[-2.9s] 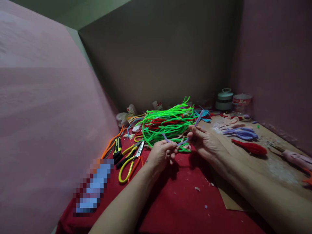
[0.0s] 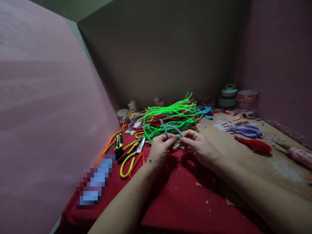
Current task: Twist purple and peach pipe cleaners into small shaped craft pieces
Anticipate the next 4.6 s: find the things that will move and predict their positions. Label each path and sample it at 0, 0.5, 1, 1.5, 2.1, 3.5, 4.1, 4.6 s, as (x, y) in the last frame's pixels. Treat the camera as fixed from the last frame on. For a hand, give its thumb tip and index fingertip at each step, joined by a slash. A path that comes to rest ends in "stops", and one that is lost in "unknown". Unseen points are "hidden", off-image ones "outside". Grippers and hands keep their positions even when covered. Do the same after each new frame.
purple pipe cleaner: (174, 130) (170, 134) (173, 136) (172, 135) (172, 134) (178, 136) (184, 130) (185, 130)
left hand: (178, 138)/(177, 138) (180, 138)/(177, 134) (179, 138)/(178, 139) (178, 137)/(177, 138) (176, 135)/(177, 138) (180, 139)/(182, 138) (185, 143)/(188, 146) (185, 143)/(189, 148)
right hand: (181, 139)/(183, 138) (178, 144)/(183, 144) (180, 144)/(180, 146) (180, 143)/(182, 144) (178, 144)/(181, 148) (181, 145)/(181, 145) (183, 137)/(184, 136) (183, 137)/(185, 137)

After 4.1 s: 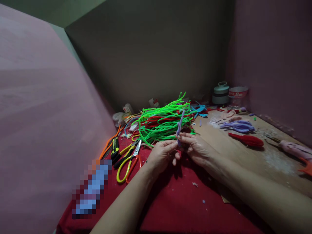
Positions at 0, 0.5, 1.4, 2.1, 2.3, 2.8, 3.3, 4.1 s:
purple pipe cleaner: (179, 131) (180, 131) (179, 133) (174, 136) (171, 136) (177, 138) (175, 140) (172, 143)
left hand: (180, 143)/(183, 146) (180, 143)/(185, 148) (182, 145)/(180, 149) (176, 141)/(175, 141) (175, 140)/(174, 141) (176, 145)/(181, 144) (175, 149)/(172, 153) (174, 146)/(172, 150)
right hand: (178, 138)/(179, 137) (178, 138)/(180, 137) (178, 140)/(180, 140) (175, 143)/(177, 145) (175, 143)/(176, 146) (178, 148)/(180, 148) (176, 151)/(178, 156) (175, 149)/(172, 151)

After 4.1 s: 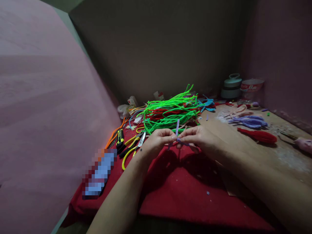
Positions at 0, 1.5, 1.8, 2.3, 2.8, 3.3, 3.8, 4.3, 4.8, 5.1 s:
purple pipe cleaner: (177, 135) (184, 150) (187, 141) (185, 135) (184, 141) (183, 140) (181, 141) (180, 139) stops
left hand: (179, 138)/(177, 142) (182, 146)/(180, 143) (181, 137)/(176, 141) (180, 133)/(176, 138) (181, 135)/(175, 138) (180, 134)/(178, 135) (177, 135)/(177, 131) (179, 133)/(179, 136) (180, 133)/(180, 143) (182, 138)/(180, 147)
right hand: (180, 141)/(177, 143) (179, 146)/(187, 149) (180, 138)/(182, 142) (183, 142)/(179, 141) (182, 138)/(179, 141) (181, 135)/(184, 138) (181, 142)/(186, 140) (179, 141)/(180, 138) (179, 141)/(179, 140) (179, 136)/(181, 139)

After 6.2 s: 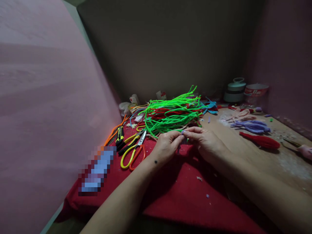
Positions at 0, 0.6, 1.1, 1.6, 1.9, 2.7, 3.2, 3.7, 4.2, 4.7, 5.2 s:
left hand: (184, 137)/(186, 141) (185, 141)/(183, 145) (186, 138)/(185, 145) (184, 142)/(182, 144) (188, 137)/(184, 137) (184, 138)/(185, 139) (189, 140)/(188, 140) (186, 149)/(188, 150) (185, 138)/(187, 137) (185, 138)/(182, 139) (184, 136)/(181, 138)

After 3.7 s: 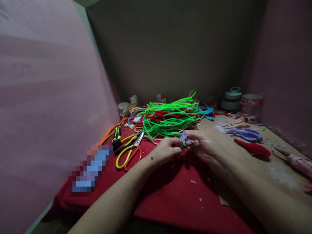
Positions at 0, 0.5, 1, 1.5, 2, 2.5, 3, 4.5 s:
left hand: (182, 152)/(184, 153) (181, 142)/(183, 141) (181, 141)/(179, 142) (180, 139)/(178, 141) (178, 140)/(178, 140) (176, 141)/(177, 141) (183, 142)/(183, 139) (183, 146)/(181, 147)
right hand: (185, 134)/(186, 134) (184, 134)/(185, 133) (182, 134)/(183, 134) (182, 136)/(184, 137) (179, 135)/(183, 138) (179, 137)/(183, 140) (180, 136)/(186, 140) (180, 136)/(181, 137)

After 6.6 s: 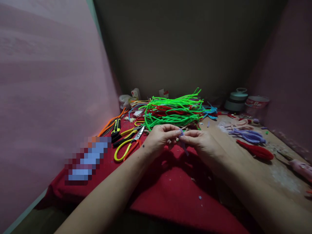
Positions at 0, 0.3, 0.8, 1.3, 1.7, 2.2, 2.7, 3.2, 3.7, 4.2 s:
purple pipe cleaner: (182, 136) (182, 135) (178, 132) (178, 134) (177, 136) (176, 140) (177, 143) (177, 146) (175, 139) (180, 141)
left hand: (182, 133)/(181, 133) (184, 133)/(181, 136) (181, 135)/(181, 137) (180, 141)/(181, 140) (178, 142)/(182, 140) (178, 146)/(179, 146) (178, 146)/(178, 147) (178, 149)/(176, 149) (179, 144)/(178, 146) (182, 137)/(177, 141)
right hand: (180, 138)/(180, 140) (179, 138)/(179, 141) (178, 142)/(181, 135) (179, 146)/(181, 135) (179, 145)/(181, 136) (179, 150)/(178, 138) (179, 152)/(177, 139) (178, 153)/(173, 143) (178, 150)/(178, 143) (178, 148)/(178, 145)

